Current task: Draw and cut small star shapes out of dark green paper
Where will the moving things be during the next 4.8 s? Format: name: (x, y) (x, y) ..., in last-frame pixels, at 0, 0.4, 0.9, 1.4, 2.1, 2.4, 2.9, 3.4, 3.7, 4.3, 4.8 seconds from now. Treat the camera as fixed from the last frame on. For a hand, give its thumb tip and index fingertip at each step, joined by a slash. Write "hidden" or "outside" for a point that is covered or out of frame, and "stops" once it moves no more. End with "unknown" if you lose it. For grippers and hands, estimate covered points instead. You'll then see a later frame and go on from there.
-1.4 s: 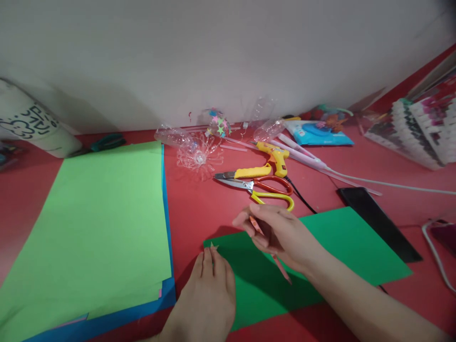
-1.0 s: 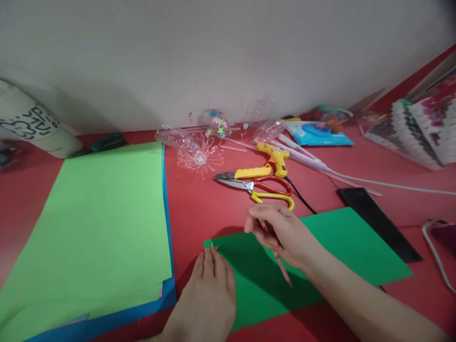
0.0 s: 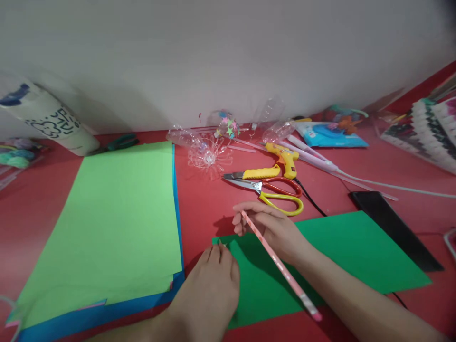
pink pencil: (275, 259) (282, 268) (210, 227) (192, 229) (200, 278) (173, 331) (218, 208) (212, 198) stops
yellow utility knife: (254, 174) (254, 174) (248, 174) (254, 165) (261, 204) (254, 241) (283, 225) (265, 225) (262, 221) stops
left hand: (226, 275)/(229, 260) (222, 241)/(228, 252) (229, 212)/(226, 210) (215, 203)/(215, 203) (227, 222)/(225, 231) (213, 249)/(213, 265) (225, 237)/(230, 228) (215, 223)/(218, 242) (216, 218)/(213, 239) (214, 221)/(223, 216) (215, 215)/(221, 225)
right hand: (245, 217)/(237, 213) (243, 225)/(233, 220) (243, 176)/(241, 167) (252, 165)/(250, 155) (263, 229)/(256, 200) (253, 260)/(234, 240) (282, 246)/(257, 206) (267, 239)/(239, 207) (266, 237)/(241, 203) (269, 239)/(242, 208) (270, 237)/(244, 204)

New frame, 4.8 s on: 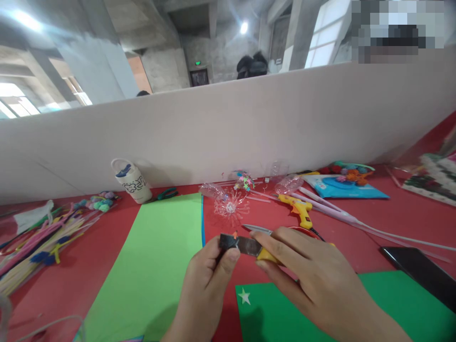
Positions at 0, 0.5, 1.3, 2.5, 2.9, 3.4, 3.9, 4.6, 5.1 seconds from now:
pink pencil: (235, 236) (225, 243) (233, 233) (231, 233) (232, 235) (235, 235) (228, 233) (232, 234) (233, 235)
yellow utility knife: (265, 253) (268, 243) (262, 252) stops
left hand: (236, 245)/(241, 256) (234, 240)/(236, 250) (231, 245)/(234, 267) (232, 249)/(239, 250) (233, 245)/(236, 262) (233, 243)/(236, 261) (229, 245)/(233, 260) (234, 247)/(242, 242) (235, 247)/(238, 260)
right hand: (265, 259)/(253, 241) (265, 248)/(255, 228) (260, 259)/(250, 241) (260, 258)/(248, 241) (260, 260)/(249, 241) stops

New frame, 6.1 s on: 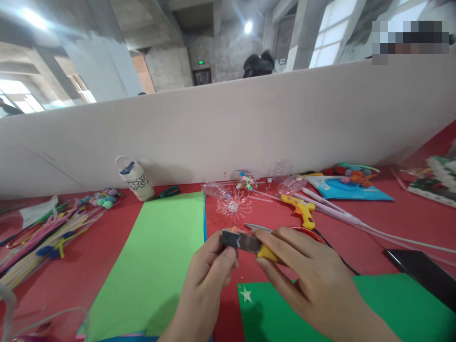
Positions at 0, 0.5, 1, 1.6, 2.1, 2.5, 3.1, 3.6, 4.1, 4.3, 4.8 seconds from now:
left hand: (233, 245)/(240, 253) (237, 241)/(245, 249) (237, 241)/(240, 261) (236, 237)/(232, 260) (233, 235)/(237, 247) (233, 245)/(240, 245) (235, 241)/(234, 261) (235, 238)/(232, 263) (231, 240)/(238, 246) (235, 243)/(243, 238) (237, 241)/(239, 259)
right hand: (263, 257)/(251, 236) (265, 256)/(254, 236) (267, 257)/(254, 236) (265, 254)/(256, 234) (263, 246)/(254, 227) (260, 257)/(249, 237) (261, 255)/(253, 236) (262, 251)/(254, 232) (261, 253)/(251, 235) (260, 255)/(250, 236) (264, 255)/(252, 235)

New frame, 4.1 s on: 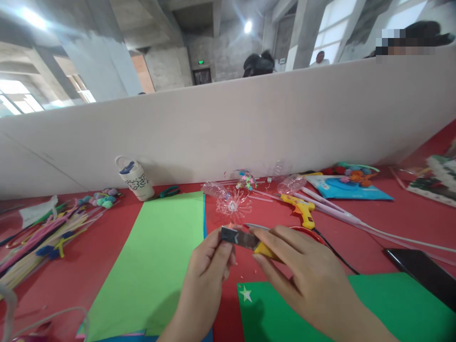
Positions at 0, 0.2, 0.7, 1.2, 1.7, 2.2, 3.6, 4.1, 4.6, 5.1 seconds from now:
yellow utility knife: (263, 248) (264, 250) (265, 249) (265, 249) (273, 239) (264, 250) (267, 242) (263, 249) stops
left hand: (231, 239)/(238, 246) (235, 242)/(243, 237) (237, 240)/(239, 259) (237, 239)/(240, 256) (232, 235)/(234, 252) (234, 243)/(239, 250) (236, 236)/(236, 254) (234, 241)/(242, 244) (236, 239)/(241, 255) (236, 238)/(238, 258)
right hand: (261, 252)/(251, 234) (260, 254)/(250, 235) (264, 255)/(252, 235) (262, 255)/(253, 236) (268, 244)/(260, 225) (262, 256)/(252, 236) (265, 244)/(260, 224) (259, 254)/(249, 235) stops

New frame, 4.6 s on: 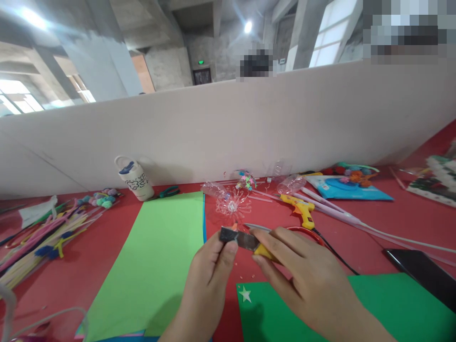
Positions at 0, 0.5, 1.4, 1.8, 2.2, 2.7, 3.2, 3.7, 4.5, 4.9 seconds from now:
pink pencil: (234, 227) (235, 228) (229, 236) (234, 229) (236, 227) (236, 229) (235, 229) (235, 228) (232, 233) (233, 228)
yellow utility knife: (263, 249) (263, 249) (267, 243) (263, 250) (263, 249) (263, 248) (263, 248) (264, 251) (279, 229) (263, 249)
left hand: (235, 239)/(240, 255) (235, 238)/(237, 258) (231, 234)/(234, 251) (232, 243)/(236, 259) (233, 241)/(235, 262) (232, 237)/(228, 265) (232, 237)/(238, 252) (234, 242)/(244, 245) (230, 236)/(235, 254) (231, 243)/(235, 254)
right hand: (259, 252)/(250, 236) (260, 252)/(251, 236) (265, 246)/(257, 227) (259, 254)/(250, 236) (260, 254)/(251, 237) (259, 254)/(251, 236) (263, 251)/(253, 231) (262, 256)/(250, 238) (272, 236)/(267, 218) (260, 255)/(249, 236)

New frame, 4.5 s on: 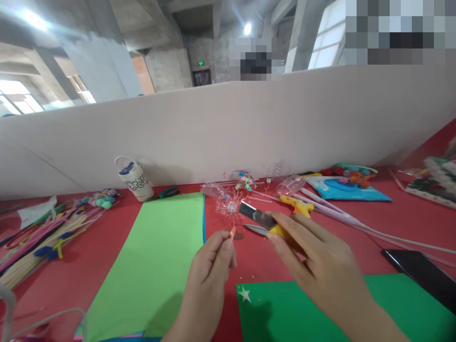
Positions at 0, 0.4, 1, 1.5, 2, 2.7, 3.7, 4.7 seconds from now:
yellow utility knife: (279, 230) (262, 250) (263, 251) (264, 250) (262, 250) (262, 251) (270, 238) (263, 251)
left hand: (230, 236)/(235, 255) (231, 244)/(235, 255) (233, 242)/(233, 265) (234, 241)/(231, 265) (232, 239)/(237, 253) (235, 242)/(240, 251) (232, 235)/(232, 257) (233, 243)/(236, 259)
right hand: (272, 236)/(266, 218) (260, 255)/(248, 237) (261, 255)/(251, 238) (260, 255)/(251, 236) (260, 253)/(251, 234) (260, 255)/(250, 238) (266, 242)/(260, 224) (260, 255)/(250, 237)

